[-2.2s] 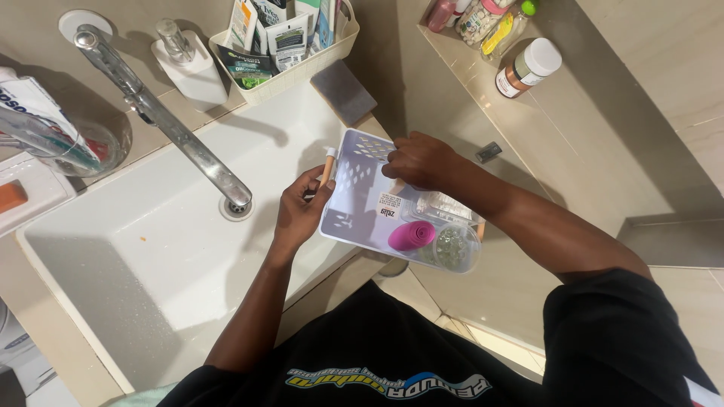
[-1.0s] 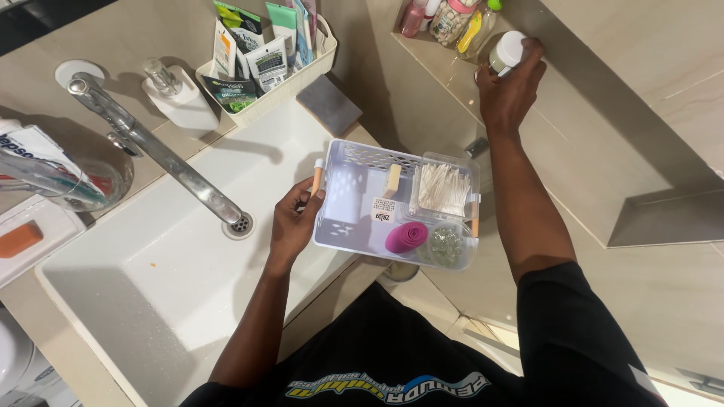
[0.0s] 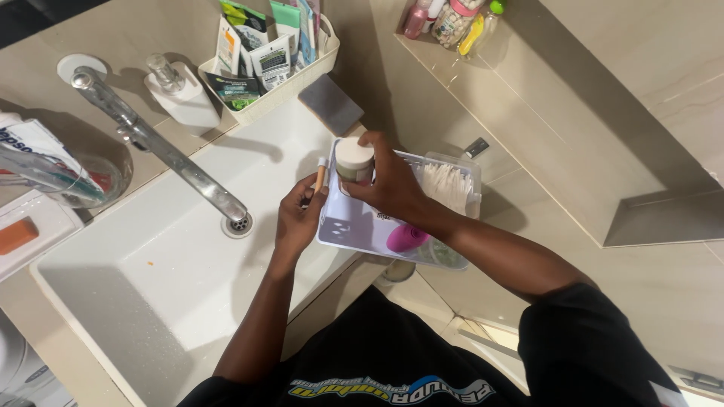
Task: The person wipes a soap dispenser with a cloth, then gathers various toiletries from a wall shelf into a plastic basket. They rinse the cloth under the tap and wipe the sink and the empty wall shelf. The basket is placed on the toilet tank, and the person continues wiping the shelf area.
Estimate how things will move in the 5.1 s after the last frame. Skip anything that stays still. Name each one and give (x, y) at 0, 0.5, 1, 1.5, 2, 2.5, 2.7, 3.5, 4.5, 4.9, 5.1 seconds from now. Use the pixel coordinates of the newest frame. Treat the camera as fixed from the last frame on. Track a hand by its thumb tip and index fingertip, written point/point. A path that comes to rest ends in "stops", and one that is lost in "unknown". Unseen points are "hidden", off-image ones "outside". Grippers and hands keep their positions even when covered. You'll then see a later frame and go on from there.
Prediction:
jar with white lid: (355, 163) (350, 169) (346, 166) (371, 181) (378, 175) (380, 178) (379, 177) (379, 187) (381, 180) stops
yellow bottle with green cap: (480, 31) (480, 31) (480, 31) (480, 31) (480, 31) (481, 33) (483, 36) (348, 165) stops
clear jar with pink lid: (467, 3) (467, 3) (467, 3) (467, 3) (467, 3) (467, 3) (467, 3) (467, 3) outside stops
right hand: (345, 186)/(363, 143) (348, 192)/(354, 146) (347, 191)/(336, 142) (370, 192)/(364, 164) (364, 170)/(376, 154) (474, 28)/(500, 31) (480, 29)/(498, 38) (355, 172)/(357, 155) outside outside outside

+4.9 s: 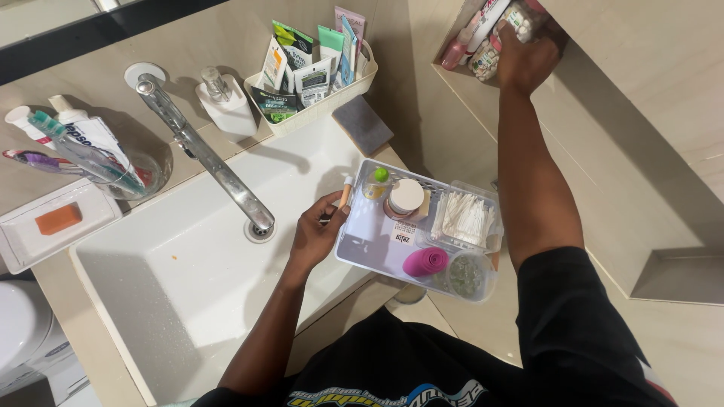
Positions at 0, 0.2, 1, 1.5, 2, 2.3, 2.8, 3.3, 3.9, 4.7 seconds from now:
clear jar with pink lid: (520, 20) (523, 23) (366, 224) (363, 223) stops
clear jar with pink lid: (486, 61) (486, 61) (486, 61) (486, 61) (486, 61) (486, 61) (494, 67) (419, 187) (353, 250) (356, 250)
right hand: (503, 27)/(526, 26) (505, 30)/(523, 31) (368, 240)/(372, 206) (365, 248)/(376, 202) (370, 236)/(383, 190) (485, 66)/(525, 29) (482, 83)/(509, 46) (413, 211)/(420, 163) (365, 268)/(348, 232) (497, 17)/(518, 22)

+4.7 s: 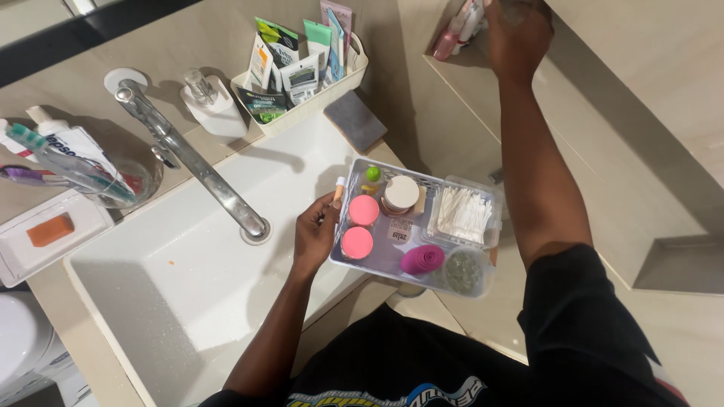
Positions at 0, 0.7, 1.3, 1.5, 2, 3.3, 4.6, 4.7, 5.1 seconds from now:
white tube with red label: (472, 25) (485, 28) (424, 197) (403, 220) (401, 213) (395, 210) stops
small pink bottle: (447, 43) (447, 43) (447, 43) (447, 43) (447, 43) (447, 62) (377, 261) stops
right hand: outside/(513, 2) (511, 4)/(516, 17) (440, 193)/(445, 178) (413, 222)/(412, 206) (408, 220)/(407, 203) (450, 51)/(455, 49) (388, 273)/(374, 256) (402, 272)/(381, 248) (470, 62)/(485, 46)

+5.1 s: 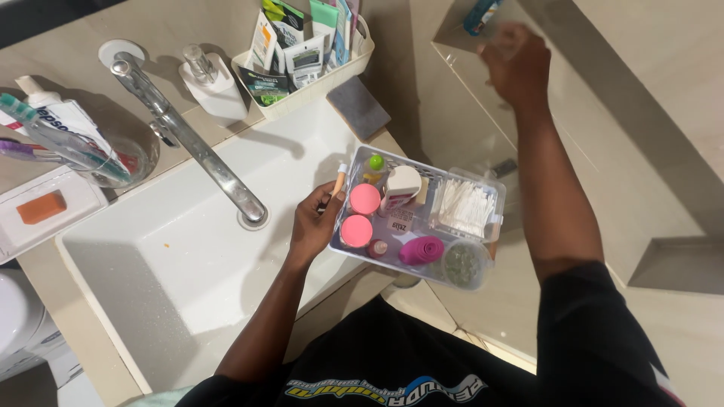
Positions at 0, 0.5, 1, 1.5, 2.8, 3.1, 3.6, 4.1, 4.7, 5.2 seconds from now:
lavender plastic basket with wooden handles: (414, 217) (414, 220) (413, 215) (411, 218) (413, 212) (409, 214) (401, 230) (342, 270) (149, 313) (42, 321)
jar with white lid: (403, 182) (402, 185) (401, 181) (403, 182) (400, 176) (396, 175) (375, 192) (303, 237) (85, 292) outside
yellow bottle with green cap: (373, 168) (373, 170) (372, 167) (372, 169) (372, 163) (369, 165) (344, 190) (261, 251) (26, 334) outside
clear jar with pink lid: (364, 200) (364, 201) (362, 198) (363, 198) (361, 194) (357, 194) (342, 222) (273, 281) (71, 359) outside
clear jar with pink lid: (356, 232) (355, 233) (355, 230) (356, 231) (353, 224) (348, 224) (342, 254) (287, 316) (111, 388) (8, 390)
white tube with red label: (398, 199) (397, 200) (396, 199) (398, 198) (392, 194) (389, 192) (375, 223) (299, 290) (73, 357) outside
small pink bottle: (378, 248) (376, 247) (376, 244) (378, 247) (379, 243) (375, 243) (371, 272) (318, 329) (143, 389) (39, 385)
long blue tube: (481, 16) (478, 10) (507, 90) (426, 218) (400, 219) (396, 218) (387, 246) (320, 302) (108, 362) outside
small cream-colored box: (423, 191) (420, 189) (420, 186) hidden (425, 187) (420, 191) (401, 205) (323, 255) (81, 327) outside
left hand: (342, 195)/(341, 182) (340, 195)/(340, 181) (339, 192)/(340, 179) (342, 195)/(342, 183) (342, 190)/(342, 203) (333, 190)/(335, 211) (314, 230)/(321, 246) (231, 315)/(249, 327) outside outside
right hand: (480, 49)/(496, 33) (481, 1)/outside (484, 111)/(497, 101) (418, 243)/(411, 217) (521, 211)/(519, 211) (502, 217)/(488, 226) (492, 218)/(480, 222) (423, 237)/(416, 244) (213, 245)/(221, 257) (85, 257)/(107, 268)

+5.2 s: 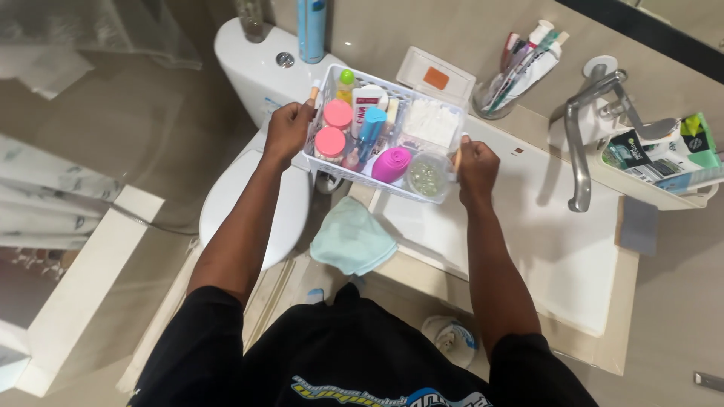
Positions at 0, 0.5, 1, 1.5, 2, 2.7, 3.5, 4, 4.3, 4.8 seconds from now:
white tube with red label: (365, 109) (367, 101) (359, 95) stops
mint green cloth: (352, 239) (352, 239) (352, 239) (352, 239) (351, 252) (491, 281) (534, 251) (539, 240) (537, 235) (538, 243)
chrome faucet lever: (643, 116) (643, 116) (643, 116) (643, 116) (643, 116) (643, 116) (667, 140) (677, 133) (686, 128) (682, 129)
left hand: (310, 104)/(313, 123) (315, 96)/(316, 118) (295, 109)/(289, 103) (339, 252)/(333, 230) (347, 252)/(340, 229) (508, 271)/(501, 262) (668, 170)/(717, 148) (671, 185)/(720, 154) (683, 180)/outside (588, 191)/(594, 166)
right hand: (465, 138)/(457, 152) (471, 135)/(460, 150) (511, 144)/(511, 147) (398, 358)/outside (342, 392)/(313, 398) (498, 285)/(491, 270) (559, 252)/(557, 241) (569, 241)/(565, 231) (564, 238)/(562, 229) (552, 237)/(561, 227)

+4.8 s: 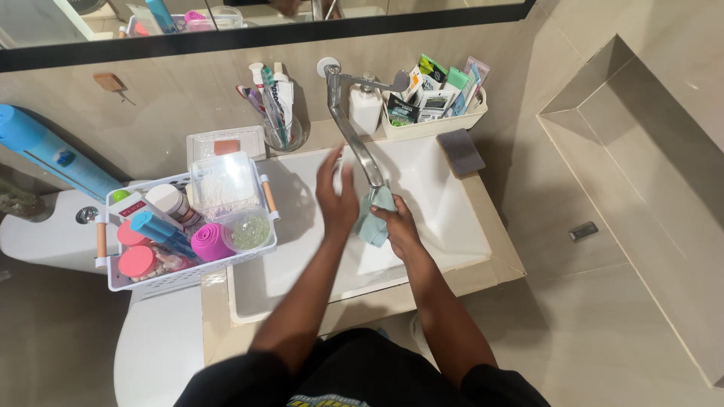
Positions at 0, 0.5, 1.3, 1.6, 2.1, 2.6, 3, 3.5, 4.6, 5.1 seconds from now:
mint green cloth: (377, 217) (363, 216) (365, 223) (364, 241) (365, 219) (366, 241) (367, 221) (368, 236) (378, 222) (389, 223)
left hand: (348, 168)/(340, 147) (355, 199)/(359, 195) (358, 202)/(358, 202) (359, 197)/(363, 214) (356, 191)/(356, 201) (361, 203)/(367, 216) (354, 188)/(362, 203) (359, 199)/(367, 214) (352, 167)/(343, 162) (418, 102)/(396, 76)
right hand: (373, 209)/(379, 195) (376, 199)/(371, 200) (374, 205)/(365, 212) (363, 196)/(362, 210) (376, 198)/(370, 209) (368, 204)/(363, 211) (374, 194)/(368, 201) (374, 203)/(369, 213) (382, 197)/(379, 201) (392, 197)/(390, 202)

